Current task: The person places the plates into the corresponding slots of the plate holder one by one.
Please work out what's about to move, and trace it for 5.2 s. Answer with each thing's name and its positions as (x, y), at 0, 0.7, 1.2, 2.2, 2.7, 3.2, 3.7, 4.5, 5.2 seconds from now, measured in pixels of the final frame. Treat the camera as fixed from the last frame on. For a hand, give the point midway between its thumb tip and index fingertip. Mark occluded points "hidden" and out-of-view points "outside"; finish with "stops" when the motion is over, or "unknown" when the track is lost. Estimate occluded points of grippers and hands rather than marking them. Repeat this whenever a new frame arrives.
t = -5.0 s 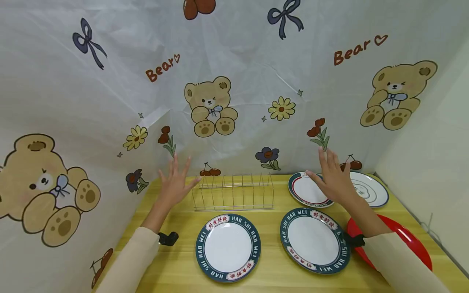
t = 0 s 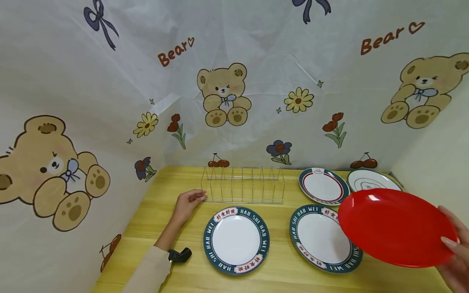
red plate: (397, 228) (322, 188) (280, 175) (232, 168) (224, 168) (221, 166) (218, 170) (217, 176) (217, 174)
right hand: (439, 220) (360, 175) (310, 161) (246, 154) (232, 155) (224, 153) (218, 155) (215, 160) (231, 163)

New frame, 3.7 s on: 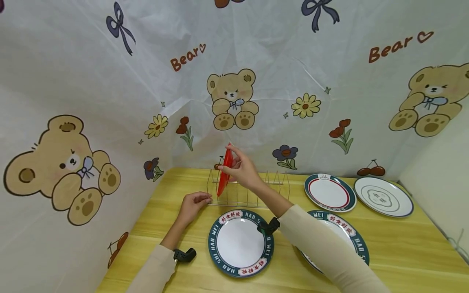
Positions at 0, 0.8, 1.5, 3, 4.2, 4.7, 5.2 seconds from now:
white plate with thin dark rim: (383, 197) (383, 197) (383, 197) (383, 197) (383, 197) (383, 197) (394, 195)
right hand: (225, 157) (222, 162) (238, 165) (367, 168) (418, 200) (416, 207) (410, 209)

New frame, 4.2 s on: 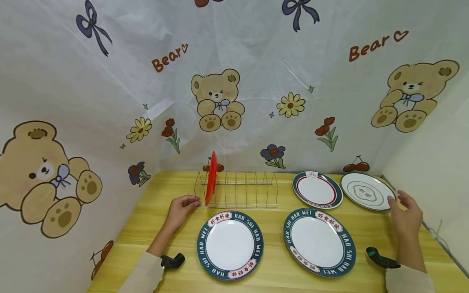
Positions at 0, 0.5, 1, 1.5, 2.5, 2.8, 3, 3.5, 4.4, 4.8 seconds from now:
white plate with thin dark rim: (368, 192) (368, 192) (369, 192) (369, 192) (374, 196) (379, 194) (383, 192) (381, 182) (350, 170) (330, 172)
right hand: (400, 194) (398, 201) (393, 203) (395, 206) (396, 202) unknown

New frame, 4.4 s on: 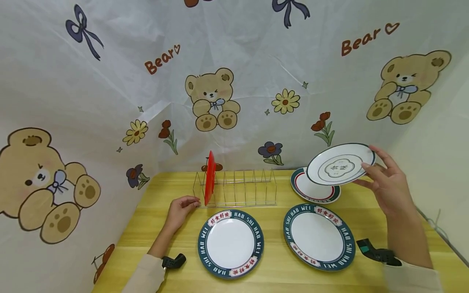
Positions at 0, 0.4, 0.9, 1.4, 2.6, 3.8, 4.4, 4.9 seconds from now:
white plate with thin dark rim: (341, 164) (322, 167) (293, 171) (265, 167) (228, 168) (221, 174) (220, 178) (221, 179)
right hand: (371, 155) (350, 156) (316, 157) (282, 153) (235, 155) (221, 163) (220, 166) (228, 169)

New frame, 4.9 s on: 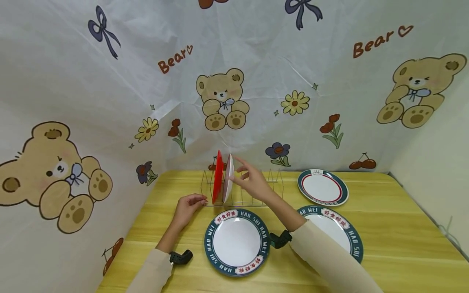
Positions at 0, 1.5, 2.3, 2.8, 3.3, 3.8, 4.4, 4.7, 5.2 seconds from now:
plate with lettered teal rim: (327, 236) (327, 236) (327, 240) (327, 240) (328, 240) (328, 238) (332, 236) (335, 232) (332, 215)
right hand: (236, 168) (363, 221) (358, 245) (352, 245) (353, 245) (356, 235) (362, 226) (366, 220) (367, 206)

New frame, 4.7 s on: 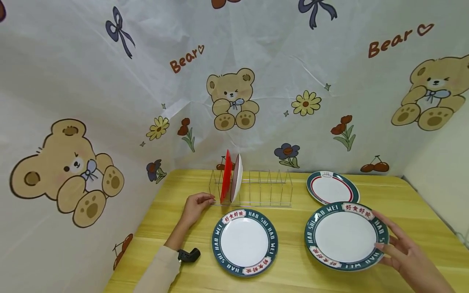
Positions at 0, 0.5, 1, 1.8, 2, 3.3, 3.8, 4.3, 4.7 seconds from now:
plate with lettered teal rim: (347, 236) (346, 219) (332, 206) (310, 184) (302, 179) (261, 169) (252, 169) (248, 167) (245, 173)
right hand: (379, 225) (380, 210) (366, 196) (336, 176) (326, 171) (273, 161) (261, 160) (253, 157) (247, 162)

